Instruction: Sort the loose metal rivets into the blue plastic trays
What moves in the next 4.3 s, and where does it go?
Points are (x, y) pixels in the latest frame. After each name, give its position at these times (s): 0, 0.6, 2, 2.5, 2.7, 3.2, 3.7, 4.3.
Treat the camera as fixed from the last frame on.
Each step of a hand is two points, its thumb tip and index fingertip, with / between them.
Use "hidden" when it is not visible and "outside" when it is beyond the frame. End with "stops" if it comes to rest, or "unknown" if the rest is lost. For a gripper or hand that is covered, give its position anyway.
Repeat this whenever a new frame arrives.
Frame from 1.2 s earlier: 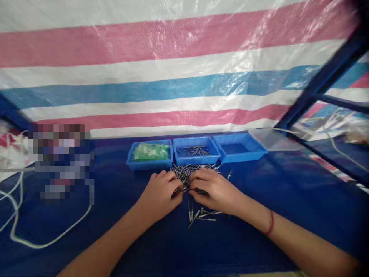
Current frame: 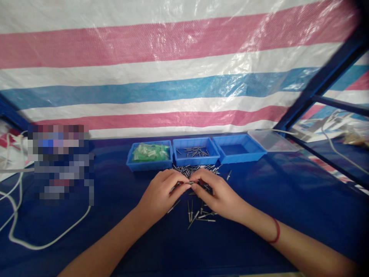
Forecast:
left hand: (189, 186)/(188, 186) (185, 182)/(189, 184) (192, 205)/(198, 195) (195, 193)/(199, 191) (193, 189)/(195, 189) (190, 185)/(189, 185) (193, 191)/(195, 187) (191, 190)/(194, 189)
right hand: (193, 186)/(191, 186) (198, 192)/(193, 188) (211, 195)/(213, 201) (201, 190)/(194, 193) (196, 185)/(197, 180) (198, 184)/(194, 185) (207, 161)/(207, 162) (213, 199)/(211, 201)

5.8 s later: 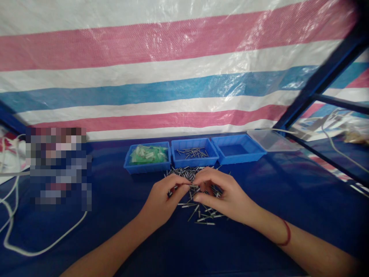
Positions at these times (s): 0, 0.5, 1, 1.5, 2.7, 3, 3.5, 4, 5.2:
metal rivet: (193, 185) (204, 152) hidden hidden hidden hidden hidden hidden hidden
metal rivet: hidden hidden hidden (214, 185) (194, 189) (192, 188) (191, 186) (203, 153) hidden
left hand: (188, 187)/(191, 189) (186, 187)/(191, 183) (188, 192)/(193, 193) (189, 192)/(193, 193) (193, 195)/(194, 188) (189, 189)/(190, 190) (185, 186)/(188, 188) (187, 189)/(190, 175) (188, 190)/(194, 184)
right hand: (195, 199)/(196, 189) (205, 156)/(209, 151) (210, 177)/(216, 182) (218, 189)/(214, 192) (196, 190)/(197, 196) (193, 191)/(191, 195) (195, 196)/(198, 193) (207, 158)/(205, 156) (205, 190)/(207, 195)

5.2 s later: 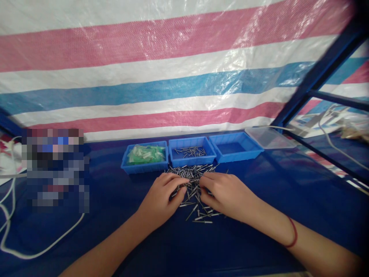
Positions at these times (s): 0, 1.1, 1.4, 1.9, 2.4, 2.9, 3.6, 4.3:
metal rivet: hidden (190, 186) (200, 157) hidden hidden hidden hidden hidden
left hand: (185, 189)/(191, 183) (185, 189)/(189, 192) (186, 192)/(188, 172) (185, 192)/(189, 178) (190, 197)/(190, 193) (184, 186)/(183, 188) (184, 188)/(188, 188) (196, 206)/(198, 183)
right hand: (202, 189)/(204, 194) (194, 194)/(192, 191) (204, 161)/(201, 159) (199, 202)/(203, 202) (192, 193)/(188, 194) (193, 189)/(191, 190) (190, 199)/(197, 195) (208, 157)/(209, 156)

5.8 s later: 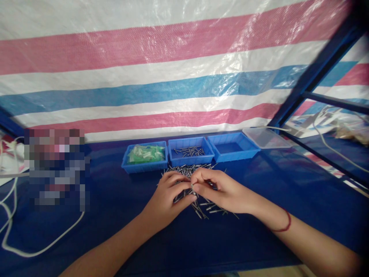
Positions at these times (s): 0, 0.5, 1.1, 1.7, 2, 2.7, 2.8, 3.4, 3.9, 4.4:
metal rivet: (192, 185) (188, 184) (191, 164) hidden hidden hidden hidden hidden hidden hidden
metal rivet: hidden hidden hidden hidden hidden (191, 185) (192, 184) (194, 168) hidden hidden
left hand: (195, 198)/(197, 191) (192, 193)/(193, 194) (184, 185)/(185, 178) (184, 188)/(188, 186) (187, 189)/(190, 189) (189, 189)/(190, 189) (187, 188)/(190, 187) (180, 182)/(184, 165) (176, 187)/(184, 177) (186, 197)/(193, 193)
right hand: (194, 187)/(197, 192) (189, 188)/(192, 191) (198, 168)/(194, 169) (216, 195)/(217, 197) (215, 195)/(213, 197) (195, 190)/(193, 191) (194, 188)/(192, 187) (198, 170)/(197, 171) (208, 193)/(208, 197) (207, 197)/(205, 200)

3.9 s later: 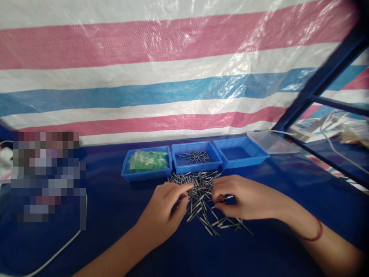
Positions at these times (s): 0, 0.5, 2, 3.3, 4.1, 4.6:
left hand: (186, 199)/(194, 188) (197, 211)/(204, 205) (192, 198)/(195, 197) (190, 198)/(194, 196) (200, 210)/(198, 188) (202, 205)/(207, 207)
right hand: (221, 205)/(222, 211) (220, 210)/(218, 213) (201, 199)/(204, 203) (247, 229)/(244, 217) (217, 201)/(215, 207) (201, 199)/(203, 200)

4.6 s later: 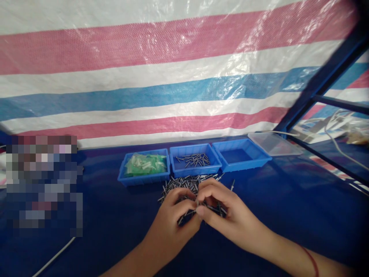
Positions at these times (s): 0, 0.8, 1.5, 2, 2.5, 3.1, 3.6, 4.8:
metal rivet: (197, 206) (202, 160) hidden hidden hidden hidden hidden hidden
metal rivet: hidden hidden hidden hidden (188, 194) (190, 197) (188, 163) hidden
left hand: (200, 213)/(204, 215) (183, 199)/(188, 196) (185, 210)/(184, 198) (186, 208)/(186, 201) (189, 201)/(193, 199) (187, 200)/(185, 201) (185, 211)/(185, 201) (186, 242)/(179, 225)
right hand: (199, 208)/(200, 209) (207, 167)/(205, 162) (194, 199)/(188, 194) (189, 194)/(186, 195) (192, 196)/(187, 195) (196, 197)/(193, 199) (195, 168)/(189, 166) (189, 212)/(188, 216)

